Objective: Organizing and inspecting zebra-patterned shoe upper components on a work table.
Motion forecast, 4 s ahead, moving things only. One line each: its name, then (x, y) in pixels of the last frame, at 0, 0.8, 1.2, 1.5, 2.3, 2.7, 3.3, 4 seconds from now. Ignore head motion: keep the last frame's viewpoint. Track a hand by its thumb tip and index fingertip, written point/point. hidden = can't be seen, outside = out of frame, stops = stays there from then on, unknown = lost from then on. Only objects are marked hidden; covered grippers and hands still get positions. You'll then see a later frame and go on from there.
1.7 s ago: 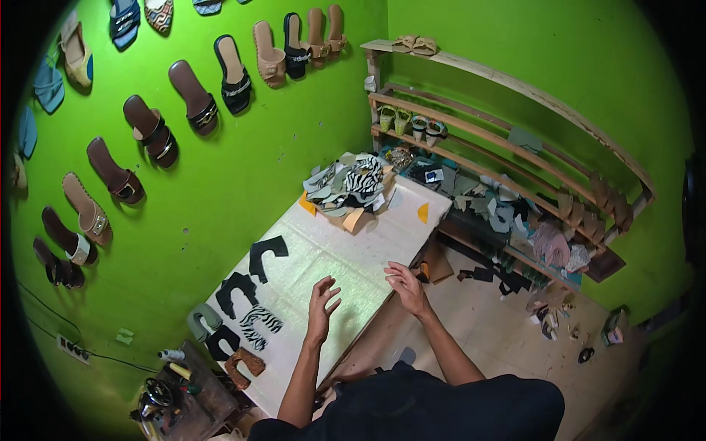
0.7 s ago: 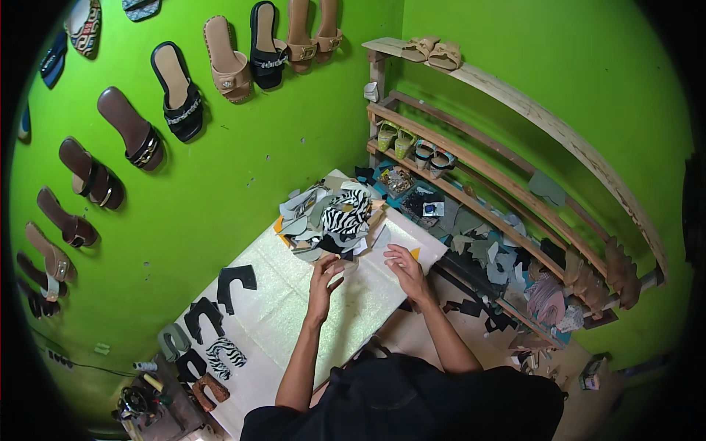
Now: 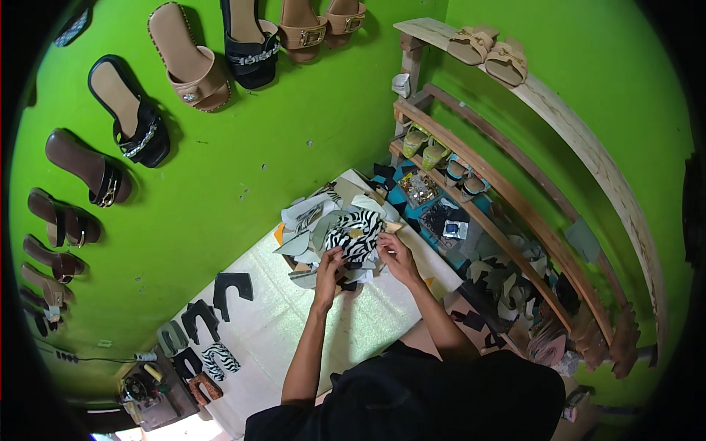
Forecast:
zebra-patterned shoe upper: (355, 245) (350, 237) (337, 253) (316, 277) (256, 392) (238, 414) (206, 392) (204, 374)
left hand: (338, 256)/(340, 250) (343, 250)/(347, 249) (325, 261)/(317, 252) (303, 295)/(301, 294) (260, 414)/(250, 407) (249, 437)/(237, 429) (212, 417)/(202, 406) (205, 398)/(199, 387)
right hand: (378, 250)/(380, 237) (364, 240)/(368, 231) (348, 256)/(342, 250) (339, 281)/(327, 261) (290, 388)/(269, 378) (267, 412)/(249, 405) (231, 396)/(218, 387) (230, 389)/(220, 377)

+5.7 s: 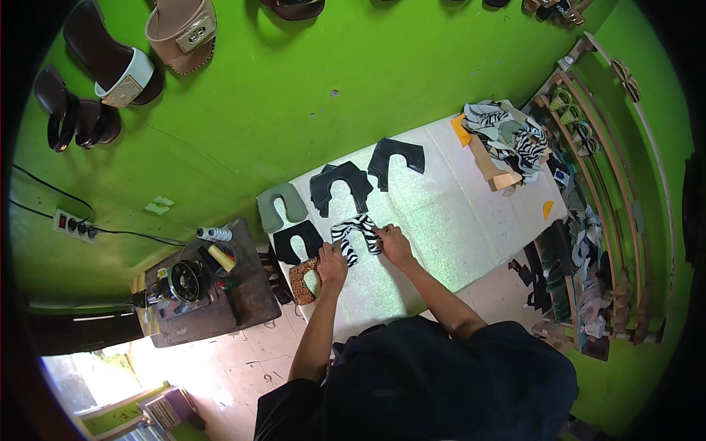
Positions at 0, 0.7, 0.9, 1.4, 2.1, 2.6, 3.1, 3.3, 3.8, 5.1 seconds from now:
zebra-patterned shoe upper: (527, 144) (527, 144) (527, 144) (527, 144) (527, 144) (527, 144) (527, 144) (530, 147) (523, 146) (514, 187)
left hand: (343, 259)/(339, 242) (351, 269)/(349, 259) (365, 279)/(366, 271) (448, 282)/(451, 277) (533, 244)/(532, 243) (536, 194)/(535, 193) (530, 164)/(529, 162) (528, 156)/(526, 154) (525, 161)/(521, 154) (511, 211)/(499, 199)
right hand: (380, 245)/(375, 230) (397, 265)/(405, 244) (412, 280)/(419, 260) (490, 292)/(494, 274) (557, 260)/(559, 247) (558, 210)/(560, 200) (546, 170)/(545, 163) (538, 162)/(536, 155) (526, 159)/(530, 153) (526, 184)/(521, 175)

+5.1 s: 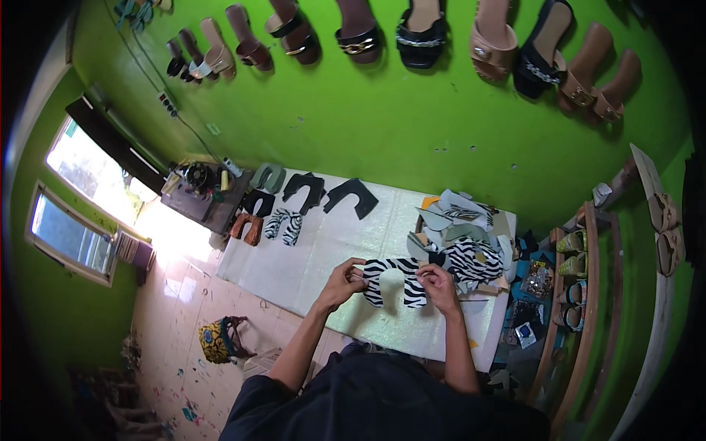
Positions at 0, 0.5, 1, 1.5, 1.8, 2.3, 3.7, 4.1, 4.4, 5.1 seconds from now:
zebra-patterned shoe upper: (393, 269) (316, 281) (265, 270) (254, 243) (262, 232) (276, 219) (297, 222) (295, 220) stops
left hand: (368, 282)/(368, 265) (293, 301)/(290, 279) (247, 289)/(249, 277) (235, 262)/(240, 250) (241, 247)/(248, 236) (255, 233)/(262, 226) (280, 235)/(285, 225) (280, 235)/(286, 224) (281, 236)/(286, 225) (274, 235)/(280, 227)
right hand: (418, 282)/(419, 270) (342, 296)/(339, 286) (281, 292)/(280, 274) (268, 262)/(268, 248) (271, 255)/(273, 241) (278, 246)/(282, 231) (300, 242)/(305, 231) (298, 241)/(303, 230) (297, 241)/(302, 231) (282, 238)/(293, 229)

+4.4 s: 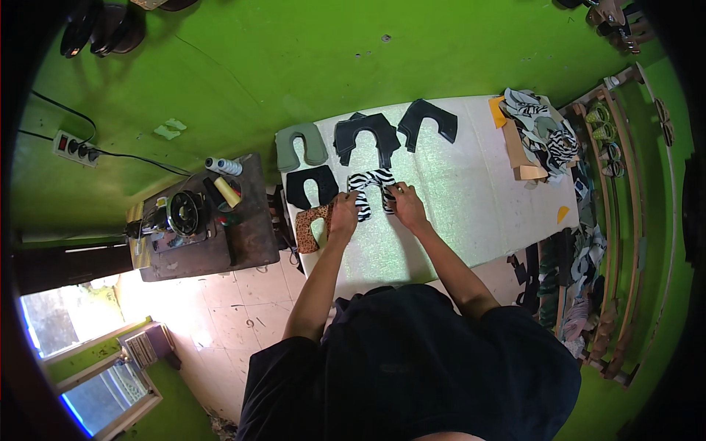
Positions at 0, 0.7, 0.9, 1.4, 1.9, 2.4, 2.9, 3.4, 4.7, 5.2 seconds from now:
zebra-patterned shoe upper: (561, 147) (561, 147) (561, 147) (561, 147) (561, 147) (561, 147) (561, 147) (564, 148) (583, 142) (557, 162)
left hand: (358, 210)/(356, 194) (379, 215)/(375, 201) (379, 239)/(379, 231) (438, 253)/(439, 245) (534, 246)/(533, 243) (561, 220)/(560, 215) (557, 181)/(557, 177) (562, 155)/(560, 152) (588, 143)/(584, 140) (549, 176)/(542, 164)
right hand: (391, 204)/(390, 189) (402, 212)/(406, 193) (428, 235)/(427, 222) (494, 269)/(493, 258) (554, 268)/(554, 257) (573, 241)/(573, 231) (575, 200)/(575, 193) (566, 171)/(566, 165) (581, 158)/(579, 151) (563, 177)/(562, 164)

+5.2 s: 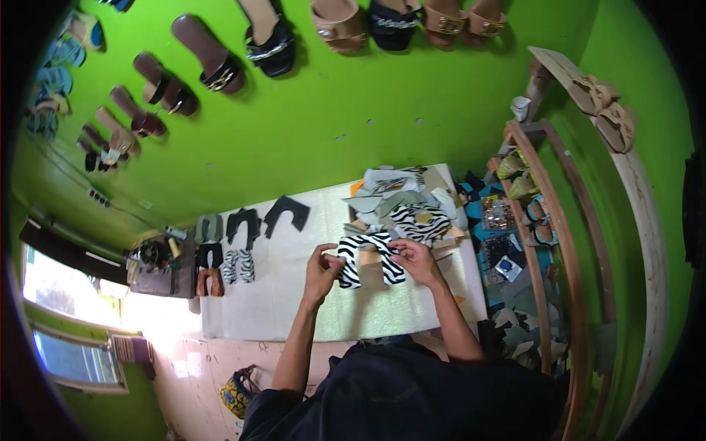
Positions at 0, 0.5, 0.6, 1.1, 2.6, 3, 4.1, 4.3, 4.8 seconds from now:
zebra-patterned shoe upper: (368, 245) (293, 288) (277, 295) (230, 310) (233, 256) (245, 259) (249, 260) (245, 259) (240, 260)
left hand: (345, 261)/(337, 249) (278, 313)/(278, 300) (265, 322)/(264, 308) (223, 334)/(220, 322) (221, 275)/(223, 265) (234, 275)/(236, 265) (238, 280)/(237, 269) (234, 276)/(233, 266) (192, 258)/(204, 249)
right hand: (391, 261)/(389, 246) (328, 301)/(314, 283) (312, 309)/(297, 292) (256, 323)/(244, 307) (247, 278)/(243, 259) (256, 279)/(254, 262) (259, 280)/(259, 264) (255, 277)/(256, 260) (238, 280)/(251, 266)

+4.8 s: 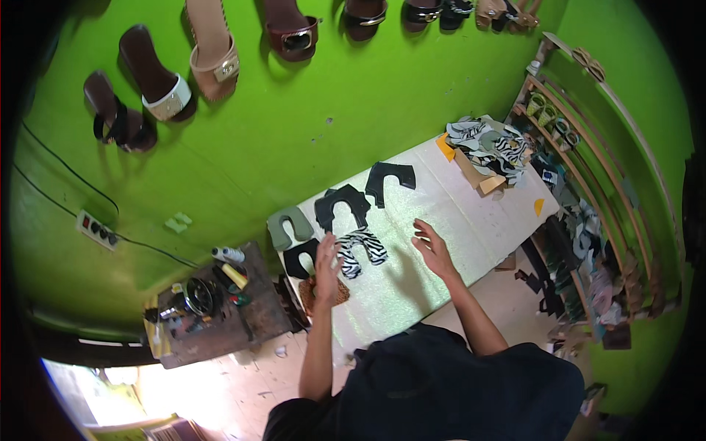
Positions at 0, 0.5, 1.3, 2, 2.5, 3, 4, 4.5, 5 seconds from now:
zebra-patterned shoe upper: (509, 150) (509, 150) (509, 150) (509, 150) (509, 150) (504, 151) (516, 151) (497, 186) (459, 248)
left hand: (326, 249)/(328, 236) (411, 255)/(411, 243) (517, 235)/(509, 226) (523, 182)/(515, 179) (508, 158)/(503, 157) (507, 159)/(505, 164) (514, 155)/(511, 155) (496, 212)/(485, 204) (455, 284)/(440, 271)
right hand: (413, 241)/(417, 221) (465, 258)/(469, 241) (544, 245)/(545, 231) (547, 194)/(547, 184) (529, 165)/(528, 157) (514, 158)/(516, 155) (525, 159)/(515, 152) (508, 189)/(503, 181) (486, 249)/(472, 238)

